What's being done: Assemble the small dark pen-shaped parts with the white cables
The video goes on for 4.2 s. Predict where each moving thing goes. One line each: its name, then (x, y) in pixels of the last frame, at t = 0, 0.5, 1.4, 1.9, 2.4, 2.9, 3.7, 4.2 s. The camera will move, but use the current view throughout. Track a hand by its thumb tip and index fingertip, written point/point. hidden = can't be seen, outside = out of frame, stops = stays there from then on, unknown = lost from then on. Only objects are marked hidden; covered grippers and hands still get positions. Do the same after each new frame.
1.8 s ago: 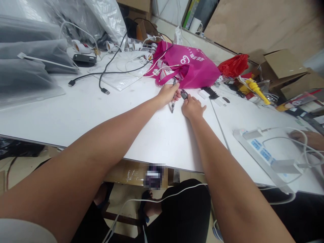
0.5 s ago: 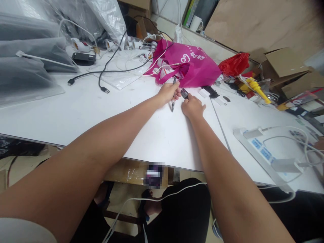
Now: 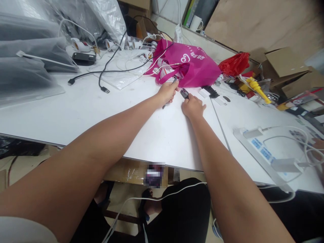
right hand: (188, 100)/(188, 96) (189, 101)/(187, 98) (190, 99)/(191, 97) (191, 99)/(187, 92) (190, 100)/(183, 93) (184, 100)/(177, 93) (183, 98)/(178, 89) (184, 98)/(178, 89)

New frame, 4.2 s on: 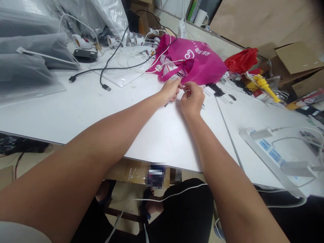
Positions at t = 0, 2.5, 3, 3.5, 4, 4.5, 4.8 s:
dark pen with grey grip: (174, 92) (174, 93) (174, 93) (174, 93) (173, 90) (175, 83) (175, 83)
left hand: (180, 74)/(180, 85) (181, 75)/(179, 86) (183, 73)/(180, 86) (181, 74)/(179, 86) (171, 66)/(174, 76) (172, 66)/(180, 74) (175, 67)/(177, 76)

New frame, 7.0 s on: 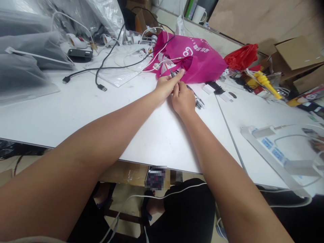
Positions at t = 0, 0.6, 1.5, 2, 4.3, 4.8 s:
dark pen with grey grip: (178, 82) (178, 82) (181, 76) (178, 78) hidden (160, 83)
right hand: (175, 82)/(173, 84) (175, 82)/(174, 82) (180, 80)/(178, 88) (177, 84)/(175, 92) (173, 84)/(172, 90) (175, 83)/(173, 91)

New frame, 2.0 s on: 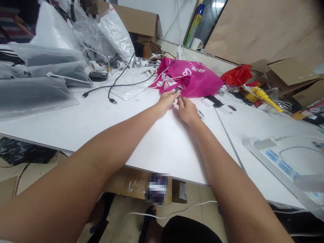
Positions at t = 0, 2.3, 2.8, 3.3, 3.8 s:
dark pen with grey grip: (179, 93) hidden (163, 97) (161, 96) hidden

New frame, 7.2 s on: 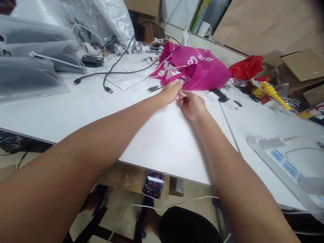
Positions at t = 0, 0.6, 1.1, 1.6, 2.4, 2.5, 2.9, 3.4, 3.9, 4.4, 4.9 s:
thin white rod: (183, 93) (188, 91) (188, 90) (177, 91) hidden hidden hidden hidden (170, 86) (170, 78) (175, 74)
left hand: (187, 77)/(179, 90) (184, 96)/(185, 98) (182, 97)/(183, 99) (171, 96)/(173, 93) (180, 87)/(181, 86) (180, 88)/(181, 87) (180, 95)/(179, 98) (168, 69)/(172, 76) (168, 71)/(173, 75) (168, 75)/(172, 78) (171, 75)/(174, 81)
right hand: (183, 97)/(183, 90) (193, 77)/(183, 90) (194, 78)/(182, 88) (194, 85)/(186, 90) (207, 86)/(202, 88) (206, 88)/(201, 88) (195, 102)/(193, 95) (194, 101)/(191, 97) (194, 101)/(191, 96) (194, 101)/(191, 96) (195, 103)/(191, 99)

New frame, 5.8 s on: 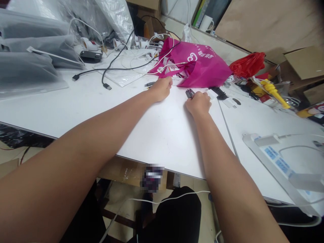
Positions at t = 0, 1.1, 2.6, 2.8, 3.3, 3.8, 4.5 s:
dark pen with grey grip: (190, 95) (192, 84) (177, 86) (179, 83) (180, 82) (179, 82) (175, 80)
left hand: (166, 87)/(174, 87) (172, 84)/(173, 81) (182, 71)/(179, 82) (182, 79)/(183, 83) (182, 79)/(183, 83) (183, 78)/(180, 83) (181, 70)/(172, 78)
right hand: (191, 100)/(193, 97) (192, 86)/(192, 86) (172, 85)/(171, 89) (177, 83)/(174, 89) (178, 81)/(174, 88) (177, 82)/(175, 91) (175, 82)/(174, 93)

